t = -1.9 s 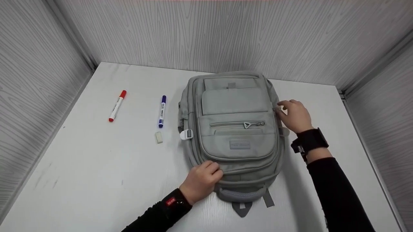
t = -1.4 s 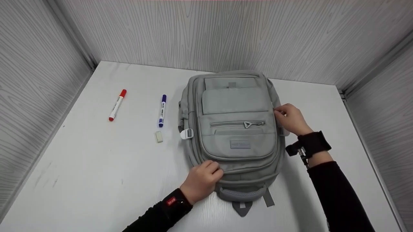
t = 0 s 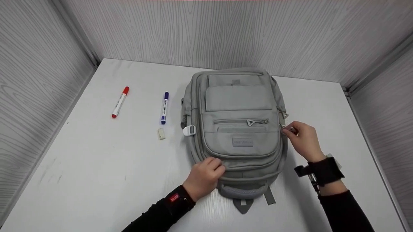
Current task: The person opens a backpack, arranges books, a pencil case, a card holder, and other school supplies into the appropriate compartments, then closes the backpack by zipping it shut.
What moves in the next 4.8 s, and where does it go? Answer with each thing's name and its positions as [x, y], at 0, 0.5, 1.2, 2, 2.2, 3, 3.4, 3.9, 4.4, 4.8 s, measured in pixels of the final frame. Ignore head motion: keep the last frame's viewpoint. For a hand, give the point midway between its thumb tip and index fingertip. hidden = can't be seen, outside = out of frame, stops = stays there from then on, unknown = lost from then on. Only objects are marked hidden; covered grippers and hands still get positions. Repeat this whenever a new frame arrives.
left hand: [217, 164] [216, 165] [216, 165] [222, 165] [229, 162] [227, 163] [209, 157] [191, 138] [189, 113] [189, 110]
right hand: [281, 127] [280, 152] [251, 166] [232, 169] [237, 169] [248, 152] stops

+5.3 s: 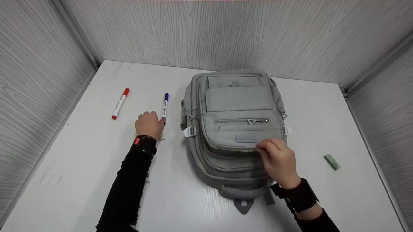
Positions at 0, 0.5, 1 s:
blue-capped marker: [165, 109] [169, 111] [170, 122]
left hand: [159, 117] [156, 118] [153, 127]
right hand: [255, 143] [256, 141] [263, 121]

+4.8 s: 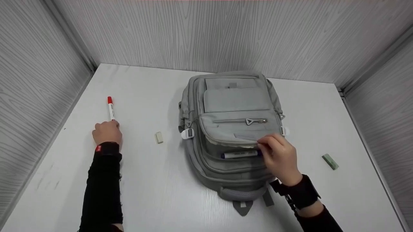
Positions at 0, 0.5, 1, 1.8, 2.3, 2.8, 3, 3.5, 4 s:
red-capped marker: [112, 111] [117, 114] [174, 140] hidden hidden hidden hidden hidden hidden
left hand: [115, 124] [114, 118] [156, 150] [220, 134] [217, 112] [217, 146] [184, 140] [160, 137] [160, 138]
right hand: [256, 138] [256, 137] [259, 130] [261, 127] [261, 130] [261, 131] stops

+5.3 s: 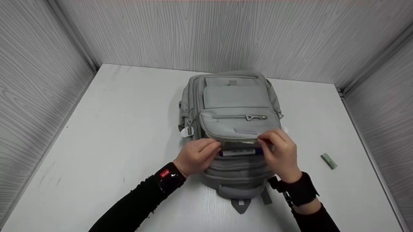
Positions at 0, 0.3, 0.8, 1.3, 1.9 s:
green rectangular eraser: [328, 160] [328, 160] [328, 160] [329, 161] [288, 145]
left hand: [218, 141] [218, 131] [219, 122] stops
right hand: [256, 134] [256, 139] [322, 151] [331, 163] [292, 149]

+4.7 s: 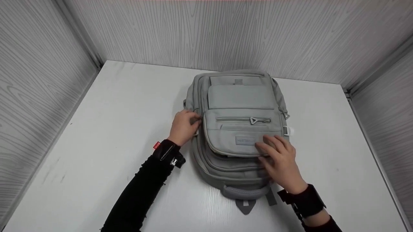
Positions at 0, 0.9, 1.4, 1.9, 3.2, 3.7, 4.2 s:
left hand: [198, 117] [200, 149] [216, 167] [238, 172] [232, 155] [231, 154] unknown
right hand: [256, 148] [253, 149] [254, 149] [254, 150] [246, 164] [253, 164] unknown

